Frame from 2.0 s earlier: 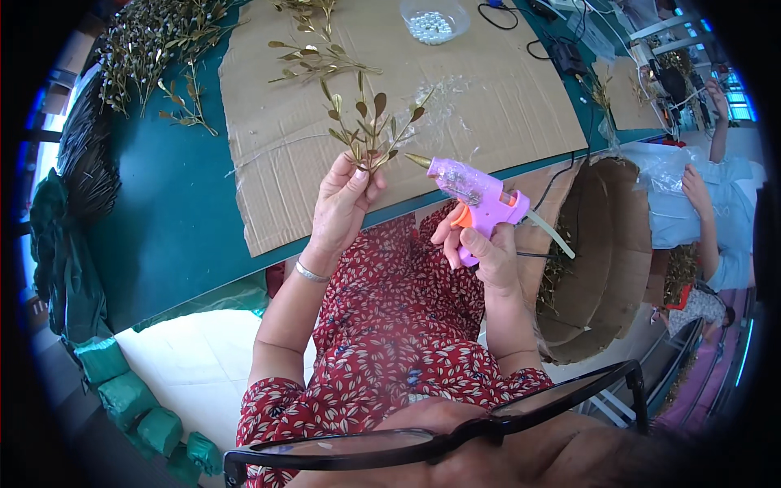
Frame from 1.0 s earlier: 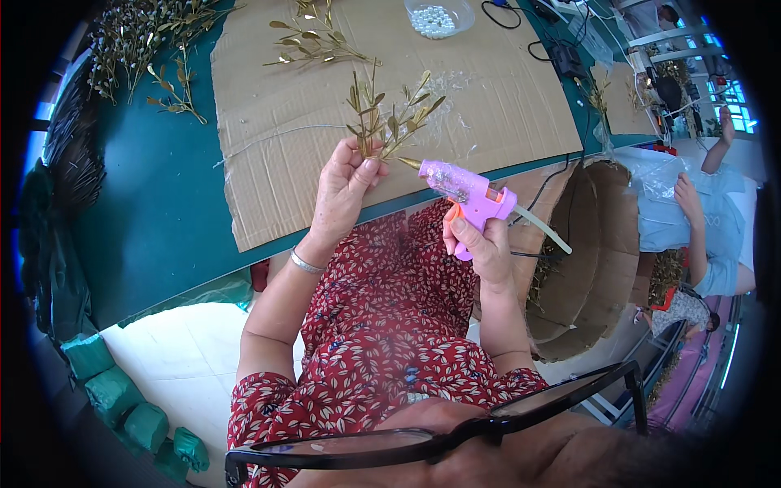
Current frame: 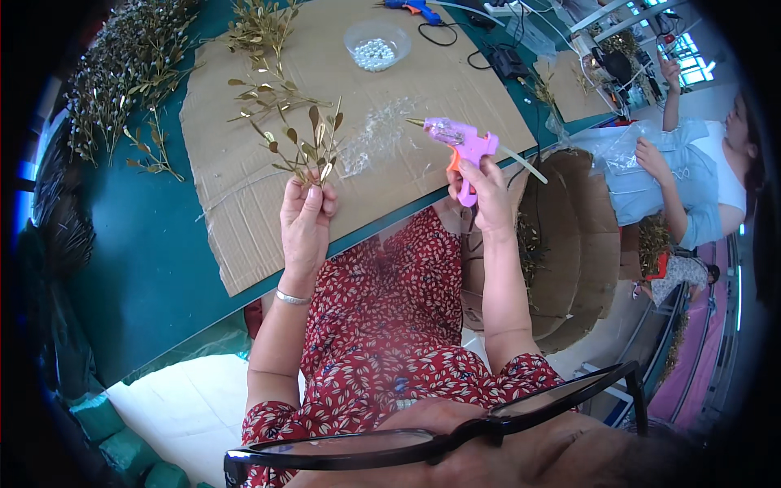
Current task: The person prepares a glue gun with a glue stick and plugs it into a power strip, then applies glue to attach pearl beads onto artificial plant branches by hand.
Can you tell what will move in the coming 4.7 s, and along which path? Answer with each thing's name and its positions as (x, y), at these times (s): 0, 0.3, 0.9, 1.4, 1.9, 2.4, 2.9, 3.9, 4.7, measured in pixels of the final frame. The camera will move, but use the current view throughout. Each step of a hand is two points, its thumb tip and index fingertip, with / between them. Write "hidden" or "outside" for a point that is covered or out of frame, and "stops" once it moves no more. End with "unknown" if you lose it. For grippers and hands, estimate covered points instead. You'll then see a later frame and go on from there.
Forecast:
pink hot glue gun: (465, 143) (430, 122) (418, 124) stops
gold artificial leafy branch: (307, 152) (308, 152) (313, 150) (308, 149) (313, 150) (321, 155) (332, 155) (342, 156) (346, 154)
white pearl bead: hidden hidden hidden hidden (377, 158) (366, 170) (356, 180) (363, 180) (366, 176)
left hand: (314, 187)/(318, 172) (316, 187)/(317, 172) (321, 186)/(324, 172) (319, 187)/(323, 173) (321, 187)/(323, 172) (325, 188)/(328, 173) (333, 190)/(334, 175) (338, 192)/(335, 174) (343, 191)/(339, 174)
right hand: (465, 160)/(457, 154) (428, 143)/(430, 135) (378, 46)/(378, 41) (373, 54)/(373, 47) (382, 159)/(378, 151) (369, 174)/(369, 165) (356, 185)/(357, 172) (364, 185)/(363, 171) (370, 177)/(368, 171)

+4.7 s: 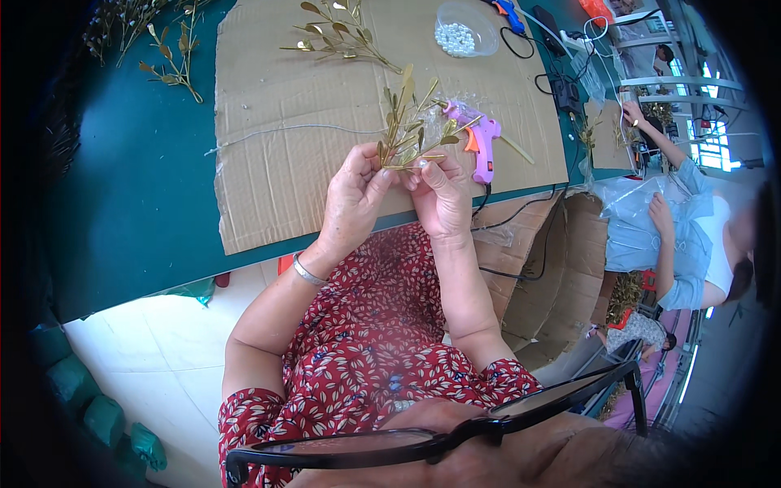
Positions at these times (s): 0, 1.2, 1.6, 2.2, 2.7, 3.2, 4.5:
gold artificial leafy branch: (405, 132) (403, 129) (404, 129) (389, 126) (385, 127) (384, 126) (373, 122)
white pearl bead: (422, 163) (420, 165) (417, 164) (407, 165) (404, 164) (401, 165) (373, 156)
left hand: (389, 170)/(390, 150) (389, 168)/(387, 147) (386, 166)/(387, 145) (379, 164)/(382, 146) (376, 167)/(377, 146) (376, 166)/(378, 147) (369, 162)/(373, 143)
right hand: (428, 167)/(425, 158) (420, 170)/(429, 158) (417, 170)/(423, 159) (408, 171)/(411, 158) (407, 170)/(411, 158) (404, 170)/(409, 158) (461, 159)/(473, 148)

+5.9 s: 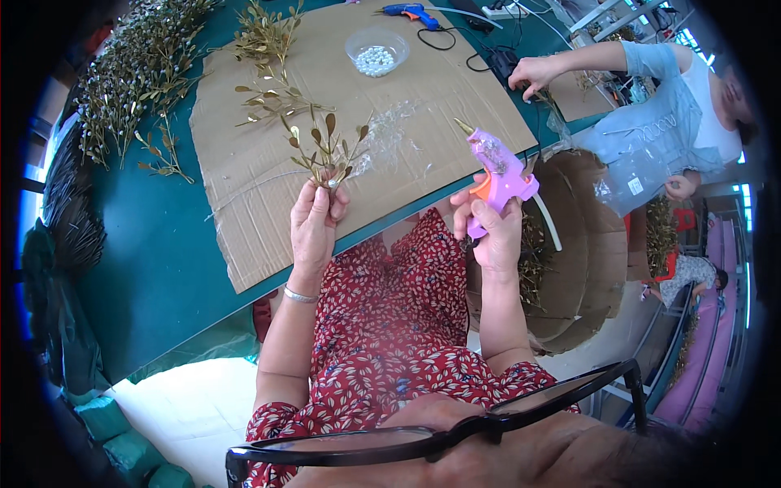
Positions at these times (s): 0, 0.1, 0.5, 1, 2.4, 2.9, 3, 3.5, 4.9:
pink hot glue gun: (503, 172) (492, 172) (446, 189) (439, 188) (440, 185) (474, 141) (460, 126) (424, 128) (415, 122)
gold artificial leafy branch: (326, 155) (330, 156) (352, 160) (355, 161) (354, 159) (319, 158) (307, 159) (299, 163) (310, 164)
white pearl bead: (332, 184) (335, 187) (349, 196) (351, 197) (350, 196) (324, 188) (316, 188) (306, 193) (321, 200)
left hand: (322, 188)/(334, 170) (324, 189)/(338, 170) (338, 193)/(349, 177) (340, 195)/(351, 176) (339, 193)/(350, 177) (318, 190)/(323, 172) (313, 193)/(318, 175) (305, 196)/(309, 179) (310, 200)/(310, 185)
right hand: (477, 202)/(476, 182) (477, 209)/(467, 186) (443, 217)/(434, 213) (437, 215)/(429, 213) (437, 214)/(428, 197) (469, 166)/(463, 151) (459, 147)/(456, 137) (435, 130)/(447, 123) (378, 156)/(369, 145)

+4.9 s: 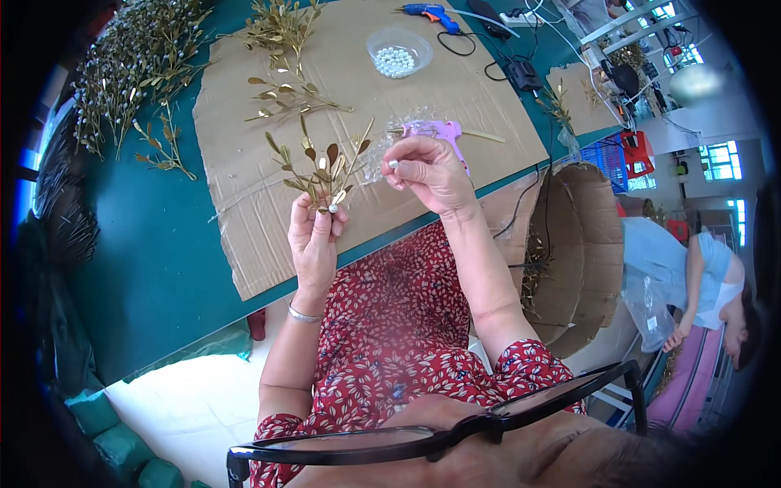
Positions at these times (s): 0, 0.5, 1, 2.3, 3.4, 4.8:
pink hot glue gun: (439, 132) (439, 132) (439, 132) (439, 132) (439, 132) (485, 196)
gold artificial leafy branch: (322, 171) (329, 172) (340, 174) stops
white pearl bead: (333, 209) (340, 212) (350, 214) (351, 217) (350, 217) (354, 210)
white pearl bead: (393, 163) (384, 181) (369, 190) (365, 195) (362, 197) hidden
left hand: (322, 209)/(322, 193) (326, 210)/(328, 192) (333, 212)/(336, 194) (334, 213)/(335, 196) (335, 214)/(334, 198) (336, 211)/(338, 190)
right hand: (400, 169)/(391, 157) (383, 190)/(382, 175) (371, 197)/(370, 182) (373, 198)/(371, 183) (368, 202)/(368, 188) (478, 225)/(466, 205)

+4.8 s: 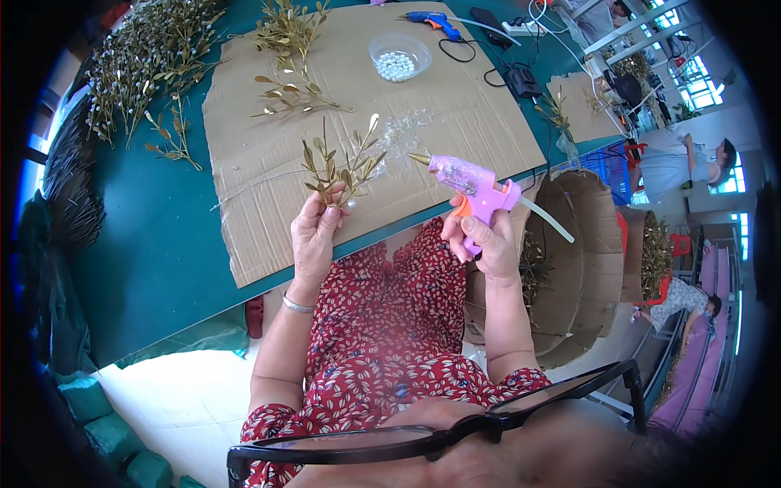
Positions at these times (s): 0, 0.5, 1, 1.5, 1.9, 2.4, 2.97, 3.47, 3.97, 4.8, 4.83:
pink hot glue gun: (476, 189) (464, 203) (462, 203) (465, 201) (466, 200) (467, 199) (468, 199) (468, 198) (468, 194) (435, 121) (434, 122)
gold artificial leafy branch: (342, 171) (349, 172) (351, 171) (352, 171) (352, 171) (352, 170) (353, 170) (354, 170) (353, 167) (317, 157) (317, 157)
white pearl bead: (351, 204) (357, 204) (359, 204) (359, 203) (359, 203) (358, 202) (360, 202) (361, 202) (359, 199) (335, 189) (335, 189)
left hand: (334, 204)/(336, 185) (338, 207)/(341, 187) (339, 206)/(341, 188) (339, 205)/(341, 187) (339, 205)/(341, 186) (340, 203)/(341, 185) (339, 203)/(341, 185) (341, 203)/(342, 185) (341, 203)/(342, 184) (320, 195)/(325, 175) (321, 194)/(325, 175)
right hand: (470, 219)/(459, 200) (455, 232)/(450, 221) (454, 229)/(447, 211) (456, 229)/(449, 211) (456, 227)/(448, 210) (457, 227)/(450, 209) (459, 226)/(453, 206) (459, 226)/(453, 206) (460, 223)/(452, 205) (446, 136)/(446, 137) (443, 137)/(445, 138)

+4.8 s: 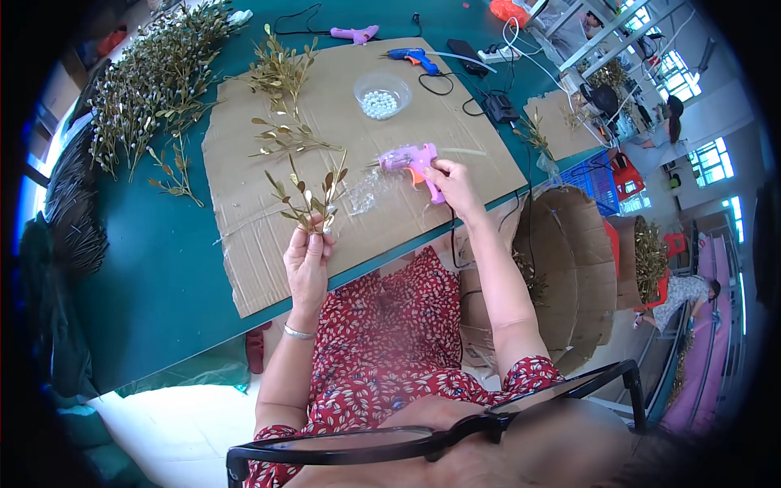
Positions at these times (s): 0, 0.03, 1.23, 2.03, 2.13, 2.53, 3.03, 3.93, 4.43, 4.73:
gold artificial leafy branch: (309, 200) (308, 201) (310, 214) (326, 207) (324, 208) (333, 211) (338, 212) (343, 213) (336, 214) (336, 214)
white pearl bead: (327, 229) (327, 230) (331, 247) (341, 238) (340, 239) (347, 242) stops
left hand: (313, 236)/(316, 217) (314, 235)/(317, 217) (318, 249)/(317, 229) (325, 240)/(326, 220) (324, 241)/(325, 222) (330, 244)/(329, 226) (331, 244)/(332, 227) (333, 243)/(335, 234) (331, 247)/(330, 230) (330, 247)/(330, 230)
right hand: (426, 171)/(427, 172) (423, 173)/(426, 173) (377, 96)/(378, 93) (383, 218)/(377, 208) (380, 223)/(376, 211) (371, 226)/(375, 210) (373, 224)/(379, 207) (379, 220)/(381, 209) (372, 226)/(375, 214) (373, 225)/(378, 216)

